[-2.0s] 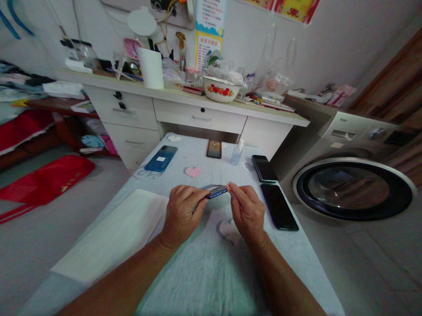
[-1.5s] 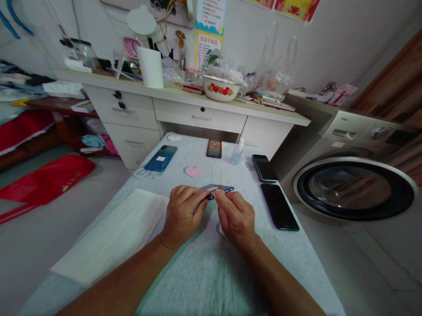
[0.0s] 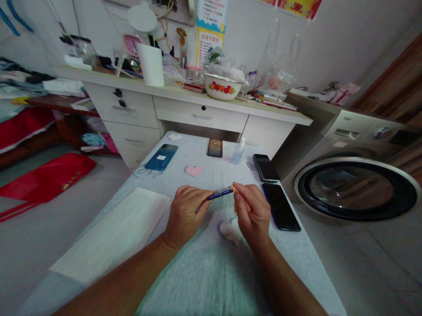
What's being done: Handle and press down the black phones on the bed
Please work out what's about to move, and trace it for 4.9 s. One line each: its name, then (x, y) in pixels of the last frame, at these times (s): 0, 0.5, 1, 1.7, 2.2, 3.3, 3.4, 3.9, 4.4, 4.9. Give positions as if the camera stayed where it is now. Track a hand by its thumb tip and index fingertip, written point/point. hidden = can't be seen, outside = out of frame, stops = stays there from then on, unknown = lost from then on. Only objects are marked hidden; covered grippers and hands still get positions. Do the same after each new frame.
small orange cleaning wipe: (234, 193) (230, 189) (236, 188) (224, 196) (219, 195) (228, 189) (233, 186) (238, 183) (217, 196) (226, 189)
left hand: (211, 199)/(216, 195) (208, 198)/(210, 193) (216, 202)/(219, 198) (212, 208)/(216, 202) (211, 208)/(213, 205) (210, 207)/(211, 210) stops
right hand: (238, 196)/(232, 184) (233, 193)/(227, 182) (240, 192)/(232, 188) (228, 199)/(222, 197) (222, 200)/(217, 195) (233, 193)/(226, 188) (238, 189)/(232, 184) (241, 185)/(235, 182) (221, 200)/(214, 196) (231, 193)/(224, 188)

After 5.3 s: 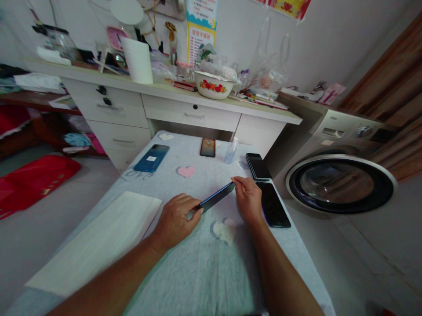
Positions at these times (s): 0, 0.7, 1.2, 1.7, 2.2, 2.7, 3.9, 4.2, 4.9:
small orange cleaning wipe: (233, 181) (237, 190) (238, 195) (236, 193) (236, 195) (235, 194) (229, 188) (227, 189) (213, 198)
left hand: (200, 209)/(201, 212) (201, 209)/(202, 210) (199, 207)/(200, 208) (199, 206)/(200, 207) (197, 204)/(198, 204) (196, 203)/(197, 203) (191, 201)/(192, 198) (190, 204)/(192, 200) (198, 222)/(191, 200)
right hand: (236, 181)/(232, 179) (237, 182)/(233, 183) (236, 182)/(232, 183) (236, 186)/(231, 188) (235, 183)/(231, 184) (235, 188)/(231, 195) (232, 188)/(228, 189) (230, 189)/(226, 189) (214, 198)/(212, 200)

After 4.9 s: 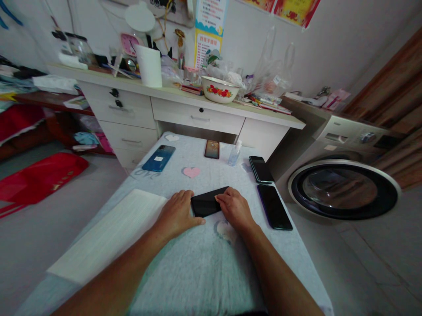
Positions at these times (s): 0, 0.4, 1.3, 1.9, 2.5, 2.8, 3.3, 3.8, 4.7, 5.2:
small orange cleaning wipe: (217, 198) (229, 190) (206, 199) (225, 192) (216, 199) (209, 202) (218, 199) (215, 203) (205, 208) (218, 202)
right hand: (218, 199)/(216, 200) (231, 190)/(229, 191) (209, 204)/(205, 199) (228, 193)/(224, 191) (218, 201)/(215, 198) (214, 210)/(208, 201) (226, 205)/(218, 198) (220, 212)/(217, 204) (212, 219)/(206, 209) (225, 212)/(220, 203)

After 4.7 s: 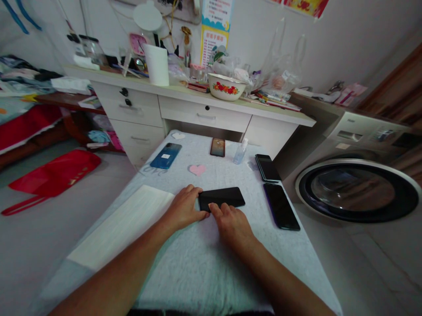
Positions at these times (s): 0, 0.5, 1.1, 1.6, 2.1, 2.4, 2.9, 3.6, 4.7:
small orange cleaning wipe: (210, 205) (224, 200) (224, 201) (210, 207) (223, 200) (223, 200) (212, 207) (237, 198) (222, 204)
right hand: (218, 216)/(212, 206) (231, 210)/(225, 201) (230, 211)/(224, 202) (218, 219)/(209, 210) (228, 212)/(223, 200) (230, 212)/(224, 199) (220, 220)/(211, 209) (241, 207)/(236, 197) (231, 217)/(221, 204)

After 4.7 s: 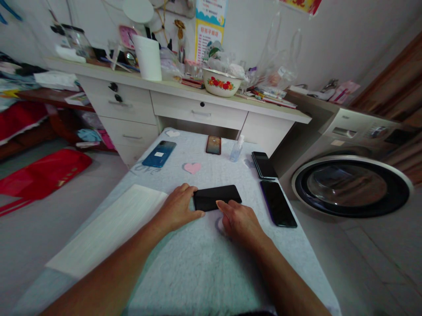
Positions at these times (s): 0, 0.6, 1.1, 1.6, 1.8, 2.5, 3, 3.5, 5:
small orange cleaning wipe: (218, 203) (233, 197) (227, 199) (210, 208) (215, 206) (236, 199) (214, 206) (234, 200) (219, 205)
right hand: (227, 215)/(217, 203) (239, 205)/(233, 196) (234, 209)/(227, 200) (216, 219)/(209, 212) (223, 217)/(214, 208) (238, 204)/(235, 201) (220, 218)/(213, 210) (237, 205)/(233, 203) (226, 215)/(217, 207)

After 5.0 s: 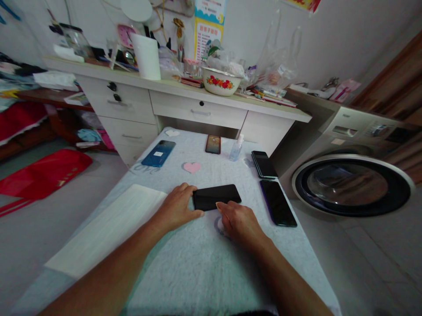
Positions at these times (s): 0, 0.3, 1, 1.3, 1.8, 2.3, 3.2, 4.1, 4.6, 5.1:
small orange cleaning wipe: (218, 205) (220, 204) (232, 198) (222, 201) (229, 199) (224, 200) (222, 197) (211, 203) (220, 199) (232, 193)
right hand: (226, 214)/(216, 206) (227, 212)/(218, 204) (236, 203)/(230, 199) (227, 208)/(221, 202) (231, 204)/(226, 199) (226, 205)/(222, 200) (227, 202)/(221, 196) (217, 210)/(210, 204) (225, 205)/(218, 198) (233, 197)/(230, 197)

